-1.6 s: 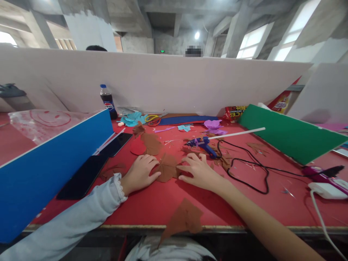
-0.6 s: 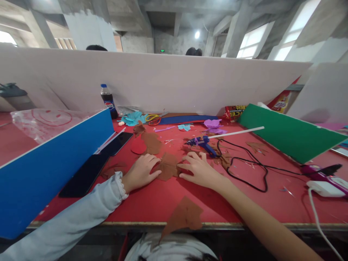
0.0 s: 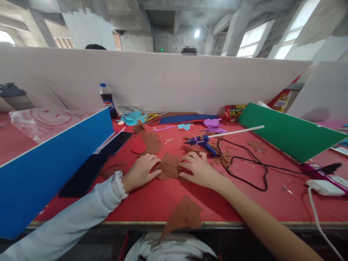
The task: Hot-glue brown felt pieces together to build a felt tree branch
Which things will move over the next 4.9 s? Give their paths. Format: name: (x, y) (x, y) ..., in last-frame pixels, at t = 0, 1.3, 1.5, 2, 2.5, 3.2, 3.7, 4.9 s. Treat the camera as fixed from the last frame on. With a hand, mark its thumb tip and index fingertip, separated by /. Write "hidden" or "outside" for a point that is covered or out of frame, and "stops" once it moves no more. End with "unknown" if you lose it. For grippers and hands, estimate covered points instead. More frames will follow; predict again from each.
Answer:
right hand: (181, 174)/(179, 167) (178, 175)/(173, 164) (178, 175)/(173, 165) (178, 175)/(173, 165) (178, 175)/(173, 164) (178, 175)/(173, 165) (178, 175)/(173, 165) (171, 176)/(168, 164)

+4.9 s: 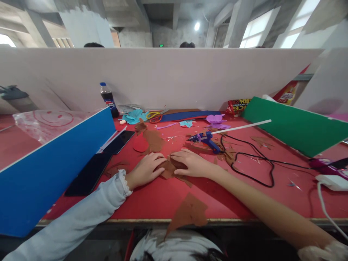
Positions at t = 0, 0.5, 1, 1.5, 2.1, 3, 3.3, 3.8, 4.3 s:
blue hot glue gun: (206, 138) (206, 138) (206, 138) (206, 138) (206, 138) (206, 138) (205, 138) (208, 135) (189, 150)
left hand: (164, 169)/(168, 161) (164, 170)/(168, 160) (164, 169)/(169, 157) (163, 169)/(166, 159) (163, 169)/(166, 159) (163, 169)/(167, 159) (163, 169)/(166, 158) (163, 169)/(164, 154) (162, 169)/(161, 161)
right hand: (174, 173)/(171, 162) (179, 173)/(173, 160) (185, 177)/(177, 167) (185, 178)/(178, 169) (190, 182)/(184, 172) (206, 148)/(212, 143) (201, 145)/(199, 140) (204, 145)/(200, 140) (189, 159)/(186, 155)

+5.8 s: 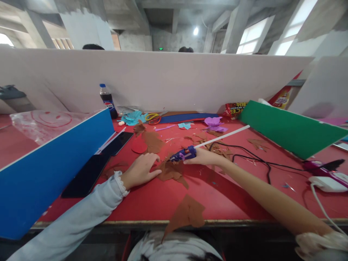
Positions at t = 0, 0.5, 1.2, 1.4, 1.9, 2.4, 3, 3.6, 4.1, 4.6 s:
blue hot glue gun: (186, 154) (188, 154) (190, 154) (192, 154) (196, 156) (199, 158) (202, 160) (203, 159) (204, 154) (199, 154)
right hand: (184, 163)/(179, 159) (186, 164)/(183, 160) (189, 164)/(185, 161) (190, 165)/(187, 161) (194, 167)/(190, 162) (197, 169)/(194, 164) (200, 170)/(197, 165) (201, 170)/(198, 165) (203, 163)/(201, 159) unknown

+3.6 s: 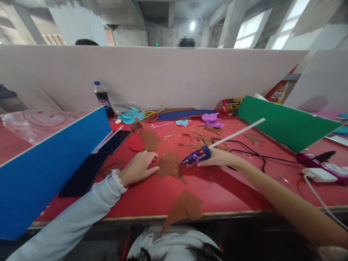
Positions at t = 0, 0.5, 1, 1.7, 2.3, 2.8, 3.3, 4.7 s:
blue hot glue gun: (200, 155) (200, 149) (196, 149) (191, 149) (186, 151) (185, 151) (185, 151) (189, 153)
right hand: (199, 166)/(196, 161) (200, 158)/(198, 155) unknown

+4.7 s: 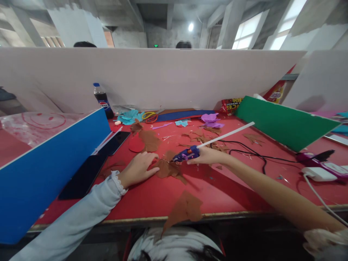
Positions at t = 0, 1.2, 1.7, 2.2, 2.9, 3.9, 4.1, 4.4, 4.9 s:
blue hot glue gun: (189, 154) (193, 156) (204, 141) (210, 132) (206, 140) stops
layered brown felt cutout: (167, 167) (168, 167) (168, 166) (169, 165) (170, 166) (171, 163) (172, 164) (172, 164) (171, 160)
left hand: (158, 168)/(158, 159) (158, 168)/(159, 159) (158, 168)/(158, 159) (158, 168)/(159, 159) (159, 175)/(159, 165) (160, 158)/(168, 151) (160, 162)/(170, 157) (158, 163)/(169, 159) (146, 152)/(149, 150)
right hand: (188, 163)/(185, 158) (191, 165)/(187, 161) (201, 150)/(196, 146) (206, 140)/(204, 134) (204, 146)/(203, 143) (214, 149)/(218, 145) (221, 152)/(226, 150) (203, 165)/(207, 172) (170, 172)/(167, 167)

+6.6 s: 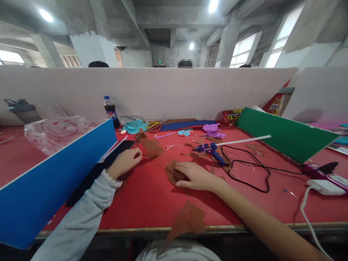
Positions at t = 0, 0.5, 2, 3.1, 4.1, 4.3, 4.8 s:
small thin pale stick: hidden hidden (164, 167) (171, 174) (166, 170) (165, 169) hidden
left hand: (141, 156)/(141, 159) (156, 163)/(157, 163) (157, 169)/(161, 167) (167, 177)/(168, 177) (163, 174)/(163, 175) (162, 173)/(162, 175) (165, 173)/(169, 172)
right hand: (177, 185)/(176, 173) (177, 185)/(175, 173) (177, 189)/(171, 173) (177, 190)/(175, 161) stops

